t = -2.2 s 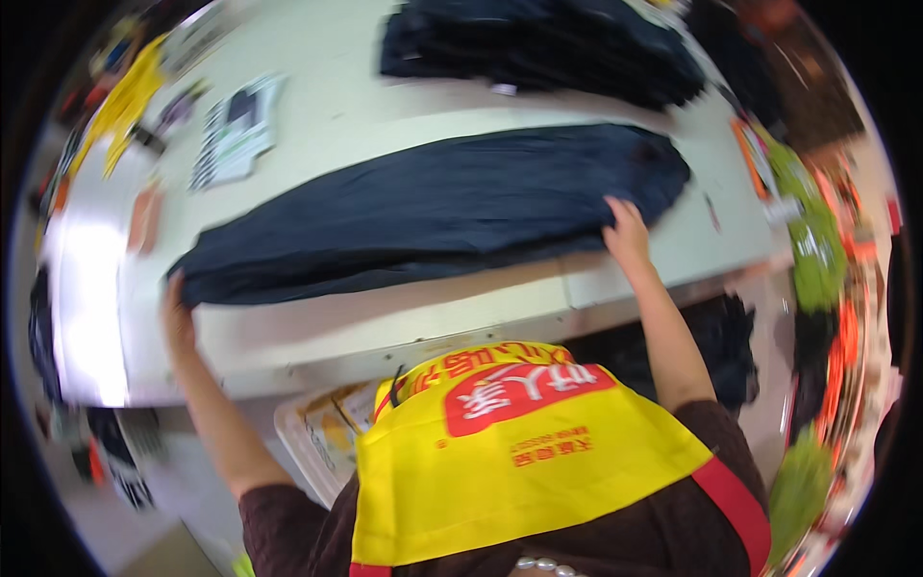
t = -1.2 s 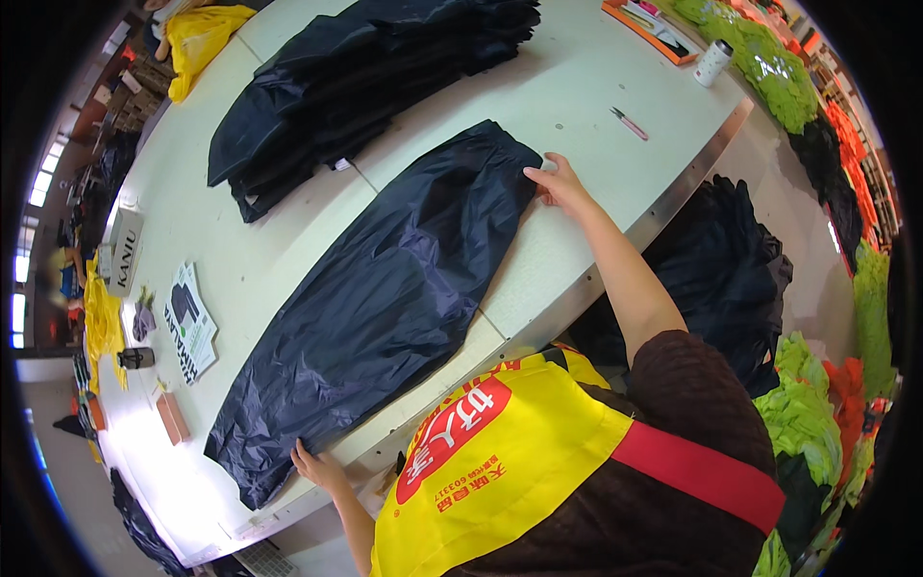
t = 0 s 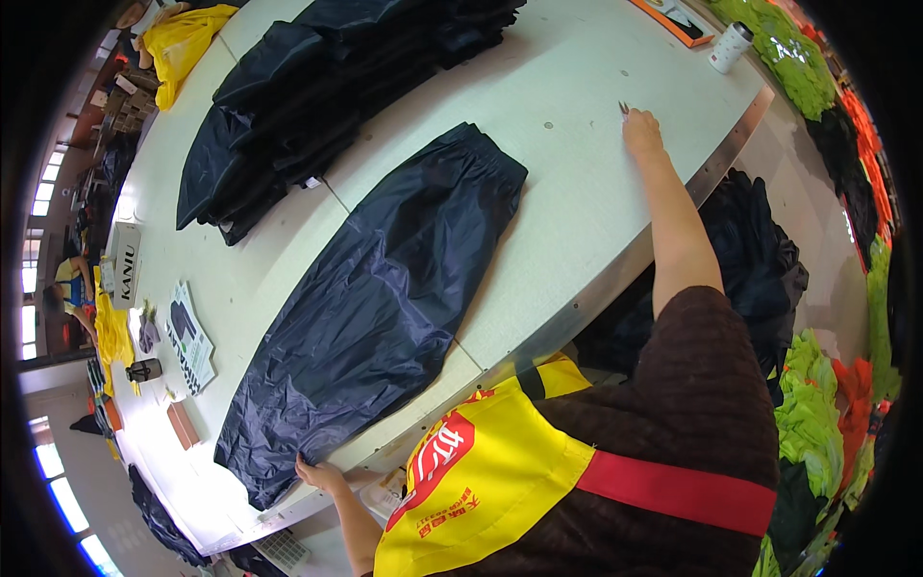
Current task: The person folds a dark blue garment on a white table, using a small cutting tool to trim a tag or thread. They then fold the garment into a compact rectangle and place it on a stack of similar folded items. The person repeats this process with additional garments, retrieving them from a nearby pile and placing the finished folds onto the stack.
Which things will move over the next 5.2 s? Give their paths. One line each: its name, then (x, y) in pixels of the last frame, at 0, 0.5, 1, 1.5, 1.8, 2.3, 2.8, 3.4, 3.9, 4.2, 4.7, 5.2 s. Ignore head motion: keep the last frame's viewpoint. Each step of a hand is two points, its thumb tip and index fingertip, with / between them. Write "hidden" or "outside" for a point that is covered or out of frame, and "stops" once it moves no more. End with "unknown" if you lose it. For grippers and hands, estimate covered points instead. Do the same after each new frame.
dark navy pants: (369, 303) (373, 306) (373, 307) (374, 306) (372, 304) (372, 303) (372, 300) (372, 286) (383, 257) (389, 243) (393, 243) (386, 249)
pink thread snips: (629, 115) (582, 165) (547, 171) (548, 169) (544, 170) (542, 168) (538, 168) (540, 166) (537, 160) (545, 187) (526, 202) (547, 178)
left hand: (313, 468)/(298, 455) (316, 468)/(300, 455) (316, 467)/(300, 455) (314, 467)/(300, 455) (315, 467)/(299, 455) (314, 467)/(300, 455) (310, 465)/(299, 453) (453, 262)/(455, 248) (514, 179)/(515, 169) (503, 184)/(500, 180) (501, 186)/(497, 184) (510, 186)/(501, 189)
right hand: (625, 123)/(631, 118) (585, 157)/(575, 168) (544, 164)/(544, 180) (547, 164)/(543, 177) (542, 163)/(540, 179) (542, 165)/(541, 178) (519, 184)/(529, 183) (523, 179)/(529, 182) (519, 176)/(525, 184) (544, 176)/(531, 200) (525, 190)/(517, 220) (548, 169)/(549, 199)

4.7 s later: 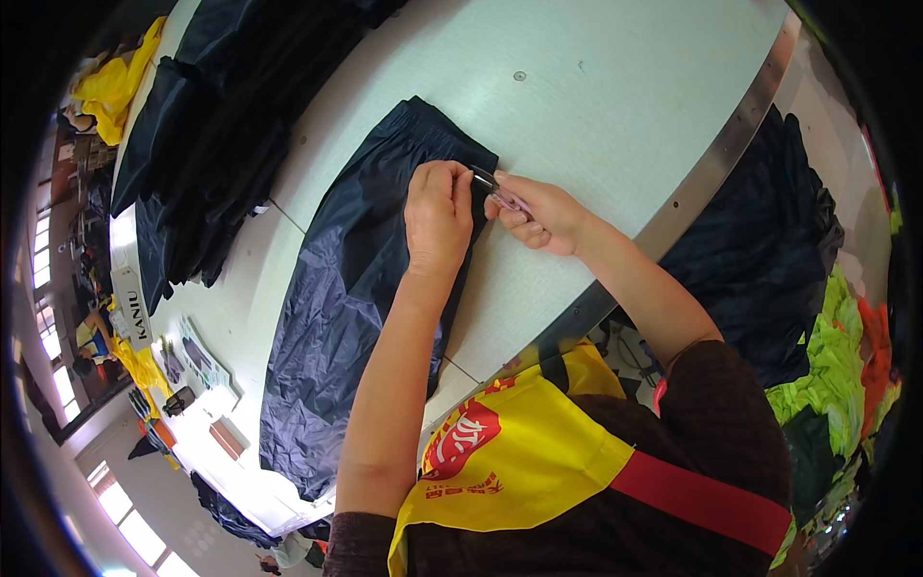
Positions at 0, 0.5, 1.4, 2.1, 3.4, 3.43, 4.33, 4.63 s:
dark navy pants: (346, 286) (340, 295) (353, 337) (332, 391) (328, 377) (327, 378) (301, 378) (354, 296)
pink thread snips: (500, 193) (525, 155) (611, 75) (623, 90) stops
left hand: (465, 176)/(459, 174) (474, 178)/(465, 183) (356, 397)/(345, 390) (331, 477)/(320, 470) (276, 447)/(270, 453) (276, 447)/(270, 454) (188, 470)/(177, 465) (421, 266)/(404, 223)
right hand: (499, 173)/(493, 215) (525, 140)/(534, 178) (620, 93)/(624, 59) (481, 239)/(460, 244) (388, 242)/(365, 204) (387, 242)/(365, 204) (356, 425)/(326, 402) (403, 433)/(380, 408)

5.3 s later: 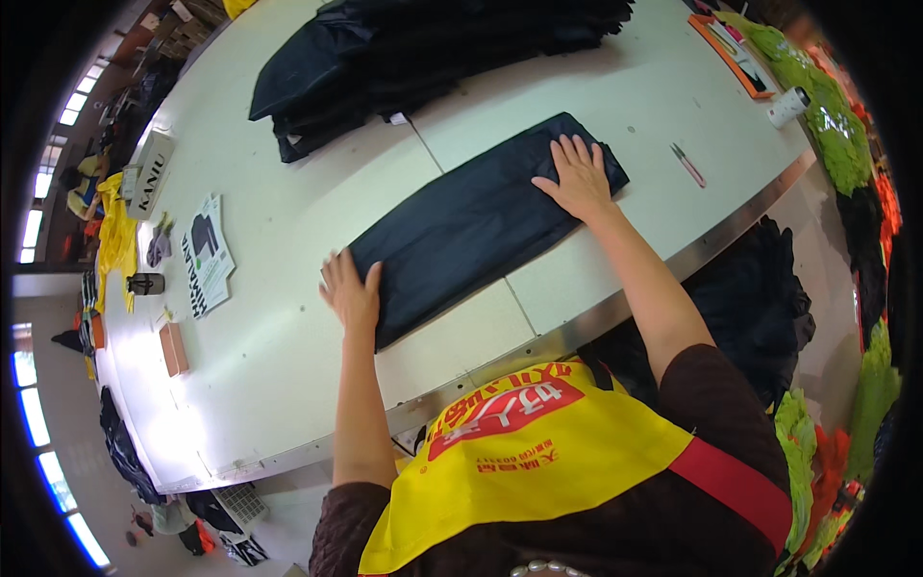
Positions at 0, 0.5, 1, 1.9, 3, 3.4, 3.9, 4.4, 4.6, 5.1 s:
dark navy pants: (476, 226) (470, 244) (506, 231) (448, 245) hidden hidden hidden hidden hidden hidden
stack of folded navy pants: (425, 58) (425, 58) (425, 58) (425, 58) (425, 58) (425, 58) (426, 36) (422, 34) (417, 35) (415, 41)
left hand: (378, 271)/(345, 256) (374, 243)/(370, 211) (512, 233)/(497, 201) (430, 286)/(394, 259) (365, 313)/(323, 312) (370, 129)/(341, 164) (377, 101)/(366, 129) (382, 82)/(375, 110) (379, 96)/(371, 119) (255, 137)/(265, 146)
right hand: (535, 175)/(552, 139) (453, 247)/(435, 239) (497, 243)/(480, 248) (483, 197)/(470, 200) (506, 84)/(510, 82) (623, 29)/(618, 60) (613, 14)/(589, 29) (605, 2)/(587, 18) (606, 3)/(588, 21) outside/(607, 13)

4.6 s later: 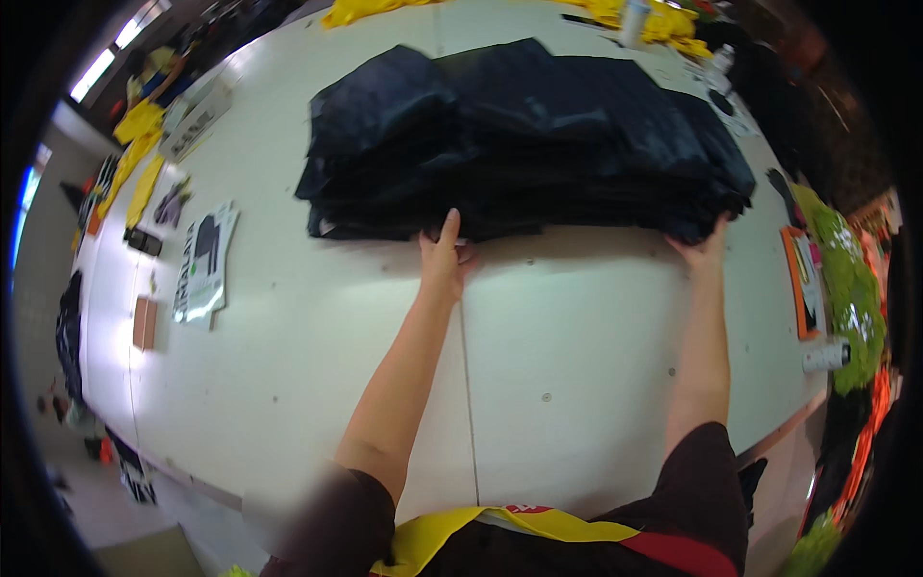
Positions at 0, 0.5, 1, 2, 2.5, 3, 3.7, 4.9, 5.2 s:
stack of folded navy pants: (519, 144) (515, 148) (520, 152) (491, 37) stops
dark navy pants: hidden hidden hidden hidden hidden hidden (690, 553) outside (167, 539)
left hand: (445, 218)/(426, 226) (296, 178)/(306, 184) (351, 168)/(354, 171) (429, 111)/(413, 118) unknown
right hand: (728, 209)/(697, 209) (740, 206)/(720, 211) (740, 194)/(720, 200) (615, 286)/(622, 263) unknown

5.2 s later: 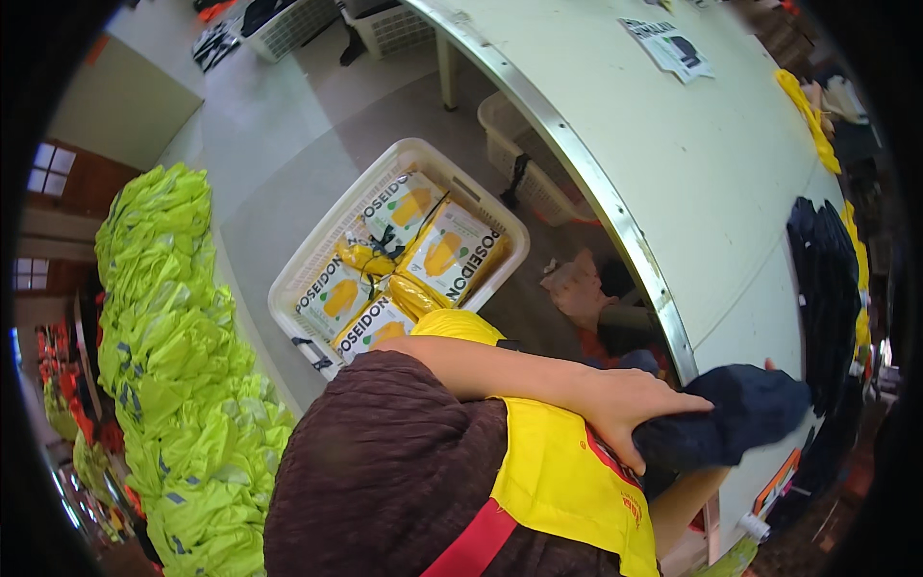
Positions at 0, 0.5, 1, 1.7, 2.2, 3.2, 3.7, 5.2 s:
dark navy pants: (714, 418) (645, 318) (650, 334) (636, 408) (641, 442) (633, 455) (642, 450) (521, 445)
empty white plastic basket: (531, 162) (531, 162) (531, 162) (531, 162) (531, 162) (603, 279) (546, 326) (445, 391)
left hand: (642, 468)/(711, 404) (649, 281)/(651, 270) (688, 261)/(677, 261) (676, 373)/(670, 370) (628, 383)/(631, 382) (588, 316)/(585, 313) (477, 393)/(473, 398) (438, 474)/(446, 465)
right hand: (753, 403)/(764, 383) (685, 335)/(689, 324) (685, 356)/(686, 344) (658, 422)/(658, 417) (673, 454)/(681, 447) (666, 466)/(675, 458) (669, 453)/(674, 439) (538, 425)/(524, 433)

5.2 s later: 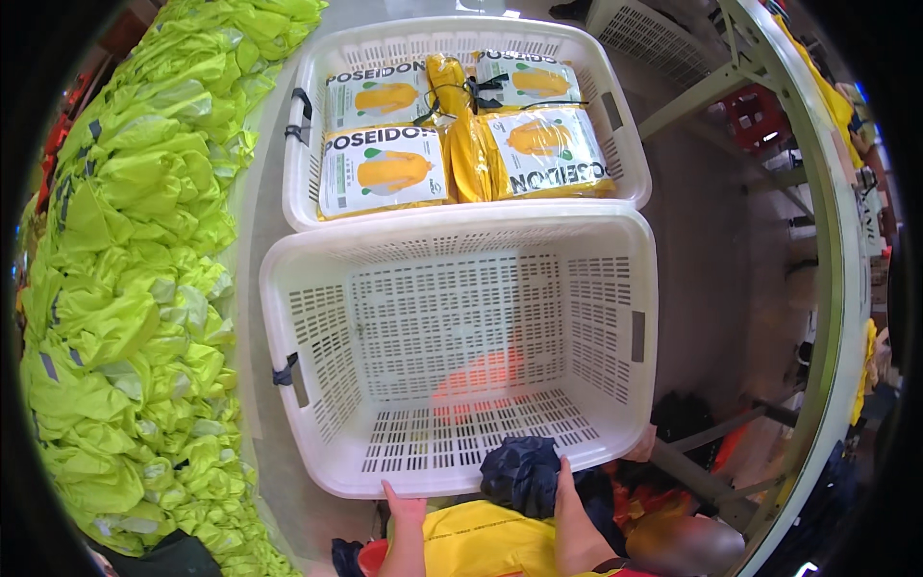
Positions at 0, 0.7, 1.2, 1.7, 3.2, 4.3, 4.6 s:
dark navy pants: (522, 476) (516, 464) (542, 358) (562, 369) hidden hidden hidden
empty white plastic basket: (461, 346) (463, 319) (496, 235) (529, 252) hidden hidden hidden
left hand: (378, 479)/(394, 468) (361, 448)/(370, 437) (389, 322)/(399, 313) (421, 329)/(423, 326) unknown
right hand: (559, 453)/(532, 459) (555, 446)/(526, 447) (599, 344)/(580, 344) (624, 362)/(604, 360) unknown

